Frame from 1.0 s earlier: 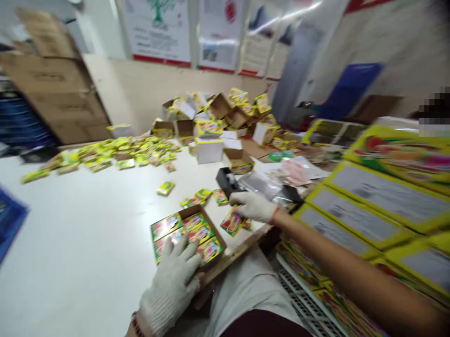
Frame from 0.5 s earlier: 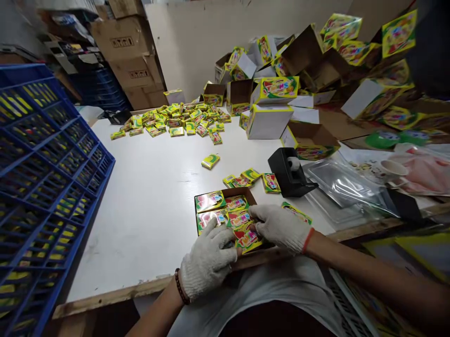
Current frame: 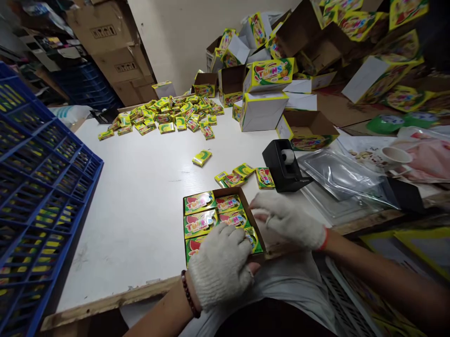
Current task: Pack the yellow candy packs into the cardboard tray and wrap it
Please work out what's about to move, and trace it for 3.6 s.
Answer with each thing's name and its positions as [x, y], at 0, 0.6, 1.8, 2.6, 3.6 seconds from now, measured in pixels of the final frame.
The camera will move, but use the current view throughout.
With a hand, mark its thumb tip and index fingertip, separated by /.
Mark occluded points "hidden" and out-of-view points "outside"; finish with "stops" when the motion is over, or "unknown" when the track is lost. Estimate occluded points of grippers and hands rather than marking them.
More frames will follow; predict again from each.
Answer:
yellow candy pack: [281, 204] [263, 191] [238, 215] stops
yellow candy pack: [244, 170] [244, 170] [239, 170] [227, 197] [230, 199]
left hand: [258, 268]/[248, 253] [278, 280]/[252, 262] [238, 221]/[238, 221] [216, 208]/[215, 192] [243, 222]/[238, 204]
right hand: [256, 213]/[250, 214] [270, 184]/[267, 182] [247, 177]/[235, 170] [229, 190]/[225, 190] [244, 175]/[232, 173]

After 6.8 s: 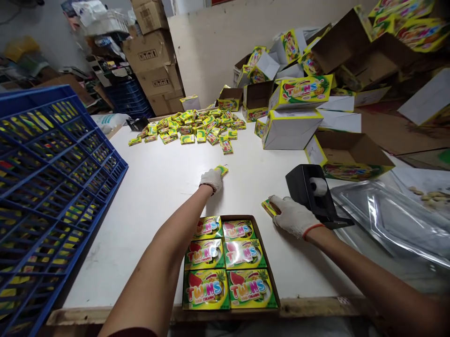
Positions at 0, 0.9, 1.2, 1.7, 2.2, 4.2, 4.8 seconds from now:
yellow candy pack: [271, 208] [230, 230] [226, 232] [232, 230] hidden hidden hidden
small stack of yellow candy packs: [217, 175] [206, 207] [204, 208] [204, 206] [207, 265] hidden hidden
yellow candy pack: [221, 170] [211, 206] [210, 207] [210, 205] [245, 251] stops
yellow candy pack: hidden hidden hidden hidden hidden [233, 178] [226, 231]
left hand: [226, 178]/[222, 173] [199, 215]/[205, 206] [198, 216]/[204, 207] [196, 215]/[204, 210] [220, 282]/[225, 255] unknown
right hand: [280, 214]/[272, 204] [238, 234]/[230, 230] [244, 249]/[232, 228] [232, 279]/[231, 245] [242, 253]/[230, 247] [237, 186]/[237, 173] [239, 247]/[240, 229]

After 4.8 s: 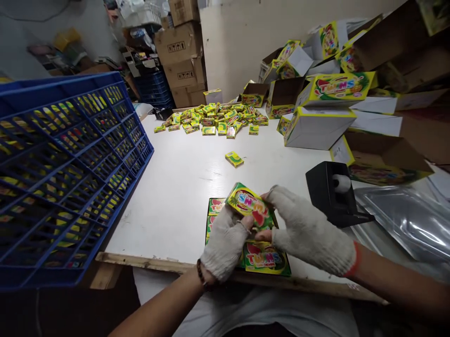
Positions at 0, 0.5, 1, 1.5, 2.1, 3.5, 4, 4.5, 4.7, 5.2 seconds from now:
clear plastic lid: [408, 220] [408, 220] [408, 220] [408, 220] [408, 220] [408, 220] [422, 217] [294, 198] [241, 189] [246, 232]
yellow candy pack: [249, 205] [257, 208] [259, 208] [259, 208] hidden hidden hidden hidden hidden hidden
yellow candy pack: [234, 159] [234, 159] [234, 159] [239, 152] [257, 204] [248, 207] [256, 209] stops
left hand: [249, 215]/[248, 202] [252, 213]/[255, 207] [251, 219]/[252, 221] [267, 210]/[263, 215] [247, 199]/[248, 201] [252, 251]/[255, 224] [251, 252]/[257, 230] [223, 160]/[225, 154] [212, 170]/[206, 165] [226, 204]/[233, 200]
right hand: [262, 216]/[264, 202] [274, 209]/[270, 215] [242, 166]/[242, 161] [241, 161]/[241, 150] [261, 199]/[253, 194] [248, 204]/[247, 205] [424, 247]/[427, 230] unknown

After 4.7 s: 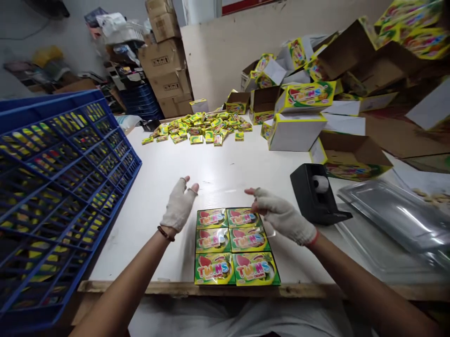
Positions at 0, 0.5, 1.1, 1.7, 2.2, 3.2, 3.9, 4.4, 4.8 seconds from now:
cardboard tray of candy packs: [236, 246] [236, 246] [236, 246] [236, 246] [236, 246] [236, 246] [236, 246] [237, 244] [239, 208]
clear plastic lid: [225, 201] [234, 243] [237, 245] [235, 246] [236, 246] [236, 246] [236, 246] [235, 243] [238, 207]
left hand: [198, 183]/[193, 177] [215, 215]/[222, 210] [210, 206]/[213, 212] [259, 230]/[263, 217] [266, 244]/[267, 221] [269, 248]/[266, 220] [263, 236]/[266, 220] [261, 301]/[275, 267] [243, 238]/[257, 230]
right hand: [258, 212]/[253, 215] [259, 208]/[257, 206] [251, 202]/[255, 208] [266, 241]/[264, 243] [361, 217]/[351, 218] unknown

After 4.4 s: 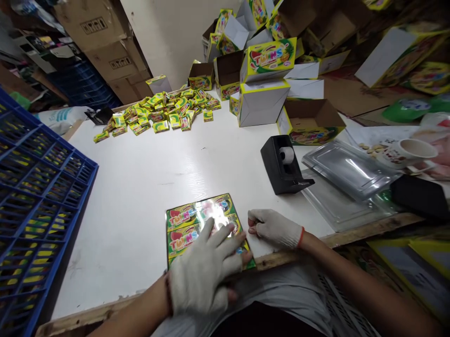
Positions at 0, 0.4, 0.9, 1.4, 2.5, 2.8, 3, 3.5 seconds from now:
cardboard tray of candy packs: [209, 239] [209, 198] [208, 188] stops
clear plastic lid: [209, 237] [209, 196] [208, 187] [209, 188] [205, 186] stops
left hand: [238, 288]/[248, 251] [217, 228]/[230, 216] [212, 220]/[224, 215] [206, 225]/[213, 225] [205, 207]/[204, 206] [185, 204]/[182, 206] [192, 219]/[187, 213] [201, 222]/[206, 217]
right hand: [249, 229]/[255, 228] [302, 169]/[300, 176] [303, 190]/[304, 200] [233, 220]/[243, 233] [226, 191]/[233, 192] [219, 203]/[216, 185] [218, 226]/[206, 211] [306, 172]/[300, 177]

